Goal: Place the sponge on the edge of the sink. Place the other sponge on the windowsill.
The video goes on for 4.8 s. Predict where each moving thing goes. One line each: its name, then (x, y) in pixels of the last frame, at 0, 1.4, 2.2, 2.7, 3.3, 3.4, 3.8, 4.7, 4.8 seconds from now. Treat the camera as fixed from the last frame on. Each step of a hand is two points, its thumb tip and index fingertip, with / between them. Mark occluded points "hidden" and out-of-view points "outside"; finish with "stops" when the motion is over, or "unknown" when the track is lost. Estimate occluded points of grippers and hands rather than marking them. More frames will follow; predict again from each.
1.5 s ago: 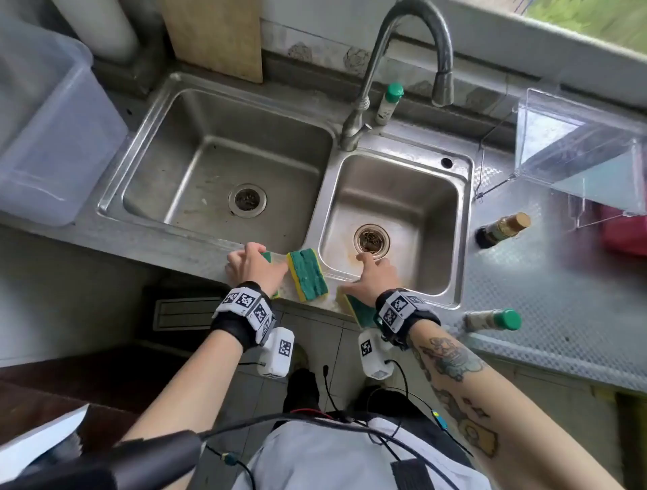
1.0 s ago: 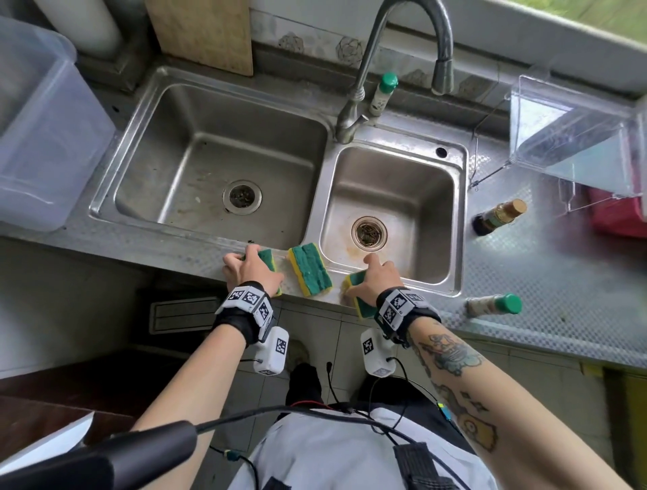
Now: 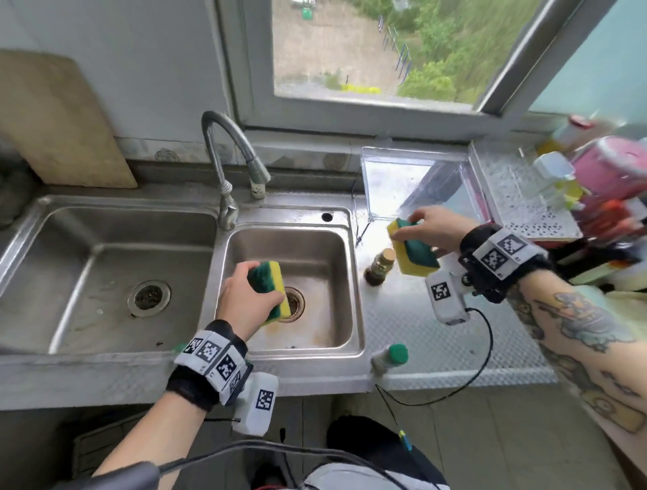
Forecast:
green and yellow sponge: (269, 286) (340, 206) (377, 146) (383, 148) (380, 155) stops
green and yellow sponge: (411, 249) (376, 166) (381, 170) (380, 177) stops
green and yellow sponge: (197, 365) (197, 365) hidden hidden hidden hidden hidden (200, 344) (198, 346)
left hand: (281, 295)/(262, 265) (354, 210)/(332, 187) (392, 149)/(365, 135) (394, 153)/(369, 144) (383, 145)/(365, 154) (378, 143)/(361, 154) (366, 172)/(357, 183) (198, 360)/(187, 341) (201, 369)/(187, 348)
right hand: (388, 235)/(405, 232) (365, 149)/(392, 139) (387, 164)/(389, 153) (396, 149)/(392, 159) (392, 153)/(389, 162) (396, 154)/(392, 164) (423, 165)/(424, 173) (226, 327)/(241, 325) (220, 333)/(237, 334)

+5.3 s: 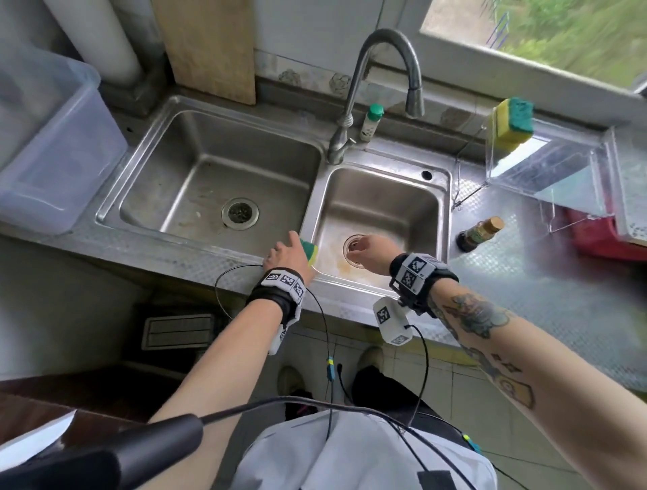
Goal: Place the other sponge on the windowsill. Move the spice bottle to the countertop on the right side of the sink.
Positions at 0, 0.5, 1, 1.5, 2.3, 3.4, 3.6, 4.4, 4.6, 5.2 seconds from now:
green and yellow sponge: (308, 252) (442, 176) (551, 102) (548, 96) (537, 104) (529, 107) stops
dark spice bottle with gold cap: (479, 234) (479, 234) (479, 234) (479, 234) (479, 234) (486, 232) (485, 231) (504, 248) (536, 249) (555, 236)
spice bottle with green cap: (478, 316) (478, 316) (478, 316) (478, 316) (478, 316) (478, 316) (478, 316) (561, 263) (574, 248) (586, 237)
left hand: (312, 274)/(293, 241) (448, 192)/(424, 160) (546, 109)/(535, 101) (562, 97)/(533, 95) (551, 130)/(524, 103) (486, 240)/(504, 215) (482, 240)/(505, 224) (508, 248)/(512, 233) (541, 251)/(541, 236) (557, 244)/(555, 220)
right hand: (348, 255)/(359, 268) (457, 195)/(457, 195) (565, 172)/(577, 168) (556, 191)/(573, 179) (557, 193)/(574, 181) (559, 221)/(560, 215) (506, 300)/(503, 276) (558, 262)/(576, 257) (573, 249)/(588, 245) (588, 251)/(617, 231)

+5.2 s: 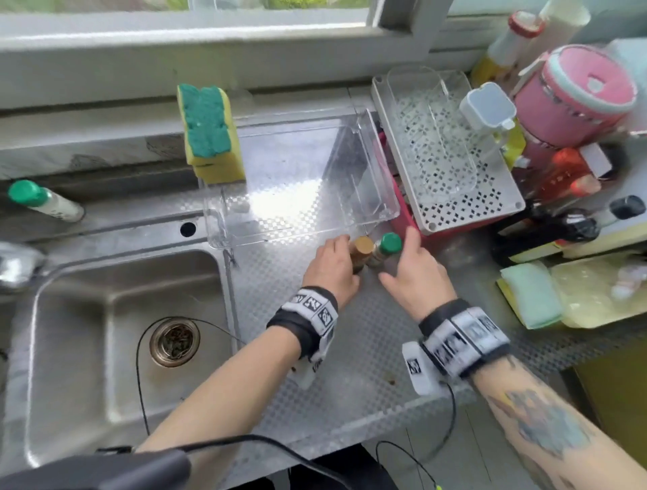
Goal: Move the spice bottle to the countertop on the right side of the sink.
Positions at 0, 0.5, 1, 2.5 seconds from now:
white spice bottle with green cap: (45, 201) (45, 201) (43, 194) (337, 250)
left hand: (356, 273)/(347, 236) (128, 237)/(123, 238) (51, 209)/(29, 185) (342, 262)/(335, 239)
right hand: (386, 275)/(410, 232) (308, 283)/(319, 270) (271, 303)/(282, 291) (370, 312)/(375, 301)

